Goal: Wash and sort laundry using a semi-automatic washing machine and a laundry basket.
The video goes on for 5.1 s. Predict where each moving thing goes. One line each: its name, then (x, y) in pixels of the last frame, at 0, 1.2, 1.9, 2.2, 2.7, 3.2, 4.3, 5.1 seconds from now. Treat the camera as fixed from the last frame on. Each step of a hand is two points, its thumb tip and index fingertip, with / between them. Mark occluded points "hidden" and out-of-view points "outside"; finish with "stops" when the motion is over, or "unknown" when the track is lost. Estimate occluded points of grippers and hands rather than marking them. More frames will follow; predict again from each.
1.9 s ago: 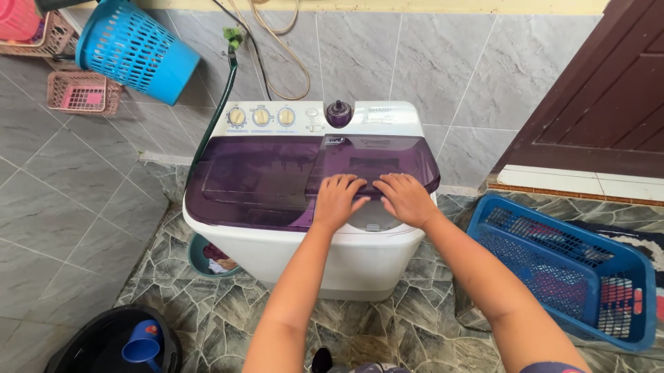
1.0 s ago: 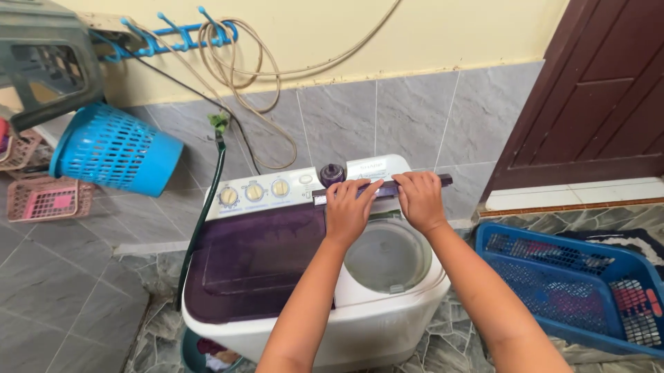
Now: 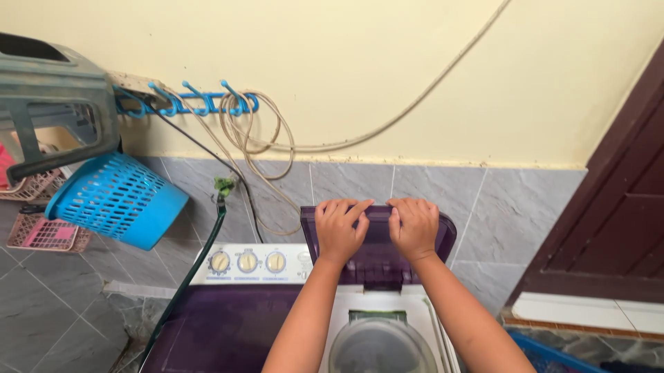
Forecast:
round translucent inner lid: (382, 350) (382, 350) (382, 350) (382, 350) (382, 350) (385, 362) (391, 337) (378, 291)
left hand: (363, 213)/(370, 202) (357, 212)/(362, 193) (333, 279)/(338, 251) (329, 320)/(336, 292) (331, 364)/(333, 331) outside/(346, 360) (341, 349)/(341, 315) (368, 287)/(372, 279)
right hand: (394, 210)/(389, 203) (383, 211)/(384, 196) (374, 281)/(378, 258) (365, 333)/(366, 297) outside/(368, 366) outside (367, 360)/(374, 363) (382, 279)/(386, 282)

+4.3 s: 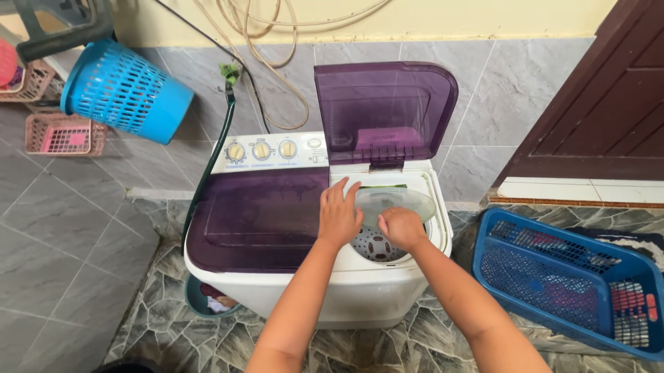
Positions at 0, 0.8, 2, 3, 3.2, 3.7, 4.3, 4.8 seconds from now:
round translucent inner lid: (395, 204) (384, 163) (390, 146) (385, 148) (384, 149) (378, 152) stops
left hand: (358, 209)/(357, 183) (378, 161)/(381, 153) (374, 139)/(372, 119) (373, 158)/(356, 133) (366, 161)/(350, 140) (352, 184)/(337, 164) (345, 214)/(336, 196) (344, 211)/(340, 193)
right hand: (379, 218)/(385, 220) (391, 151)/(395, 154) (405, 144)/(411, 110) (401, 158)/(408, 119) (395, 166)/(398, 133) (381, 202)/(380, 181) (370, 238)/(366, 216) (364, 251)/(369, 232)

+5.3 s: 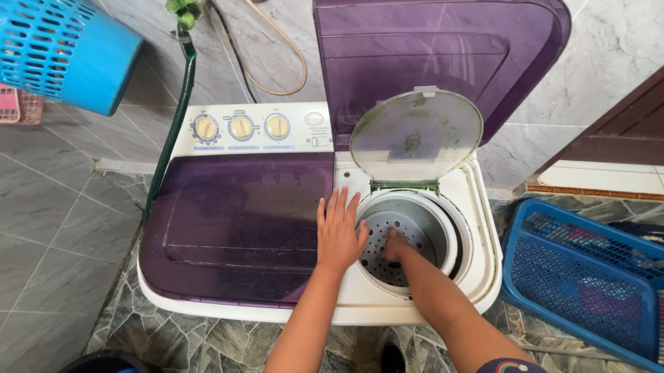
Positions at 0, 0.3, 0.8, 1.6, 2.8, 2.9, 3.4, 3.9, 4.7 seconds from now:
white perforated plastic disc: (394, 252) (393, 253) (404, 248) (408, 248) (397, 237) (377, 233) (273, 226) (249, 220) (251, 212)
left hand: (362, 221)/(356, 194) (362, 222)/(354, 195) (366, 225)/(357, 194) (368, 229)/(358, 203) (325, 260)/(316, 224) (295, 264)/(281, 228) (155, 302)/(121, 273) (132, 306)/(97, 284) (157, 268)/(124, 244)
right hand: (378, 257)/(393, 226) (378, 261)/(405, 233) (385, 246)/(405, 225) (390, 245)/(405, 226) (374, 258)/(378, 221) (352, 258)/(354, 221) (233, 263)/(225, 225) (208, 253)/(202, 211) (209, 228)/(205, 200)

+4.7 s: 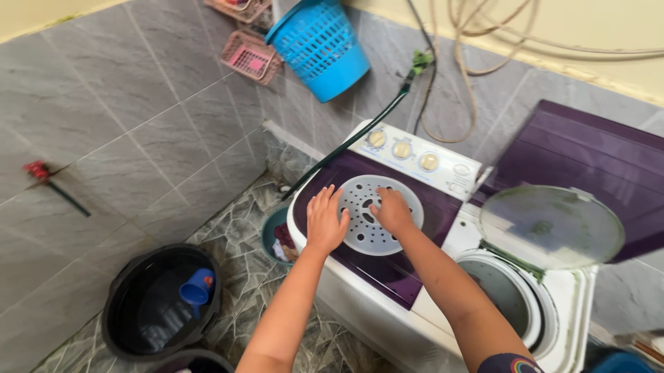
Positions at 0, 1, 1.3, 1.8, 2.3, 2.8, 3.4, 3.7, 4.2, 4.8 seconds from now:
brown shorts: hidden (485, 319) (485, 319) (485, 319) (480, 315) (492, 316) (533, 314) (543, 325) (622, 351) outside
left hand: (346, 211)/(339, 189) (512, 265)/(517, 241) (517, 272)/(520, 251) (506, 274)/(512, 253) (504, 271)/(508, 253) (504, 270)/(510, 253) (522, 296)/(520, 268) (527, 295)/(527, 280) (573, 357)/(567, 327) (635, 338)/(623, 314)
right hand: (370, 207)/(377, 189) (539, 274)/(553, 264) (524, 300)/(531, 287) (497, 300)/(500, 283) (489, 316)/(484, 291) (486, 288)/(488, 295) (539, 276)/(534, 283) (565, 282)/(555, 284) outside outside

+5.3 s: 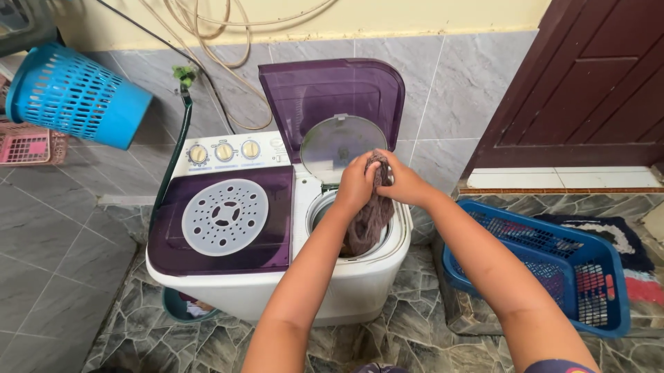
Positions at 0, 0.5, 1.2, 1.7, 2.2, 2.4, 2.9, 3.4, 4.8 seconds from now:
brown shorts: (371, 212) (364, 217) (407, 201) (503, 196) (512, 234) (566, 193) (492, 299) (545, 224) (560, 207)
left hand: (376, 163)/(373, 151) (358, 175)/(371, 141) (357, 172)/(363, 166) (447, 153)/(447, 132) (493, 161)/(505, 138) (506, 171)/(541, 130) (484, 224)/(488, 215) (510, 185)/(495, 188) (552, 185)/(556, 179)
right hand: (375, 189)/(377, 148) (370, 177)/(365, 153) (485, 167)/(475, 156) (604, 182)/(608, 153) (602, 202)/(586, 184) (626, 203)/(628, 159) (575, 252)/(559, 245) (595, 227)/(586, 220) (590, 201)/(597, 199)

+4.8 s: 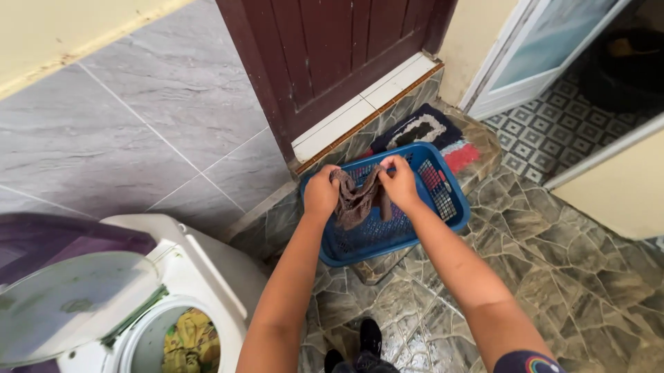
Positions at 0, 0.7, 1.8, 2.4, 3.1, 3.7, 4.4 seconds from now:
brown shorts: (358, 197) (352, 194) (348, 217) stops
yellow-green patterned garment: (192, 343) (192, 343) (192, 343) (192, 343) (192, 343) (192, 343) outside
left hand: (337, 179)/(337, 167) (336, 184)/(334, 174) (343, 205)/(333, 180) (320, 166)/(306, 124) (65, 318)/(33, 286) outside outside
right hand: (380, 168)/(385, 164) (364, 181)/(360, 175) (357, 211)/(351, 187) (351, 172)/(335, 139) (185, 253)/(116, 233) outside outside

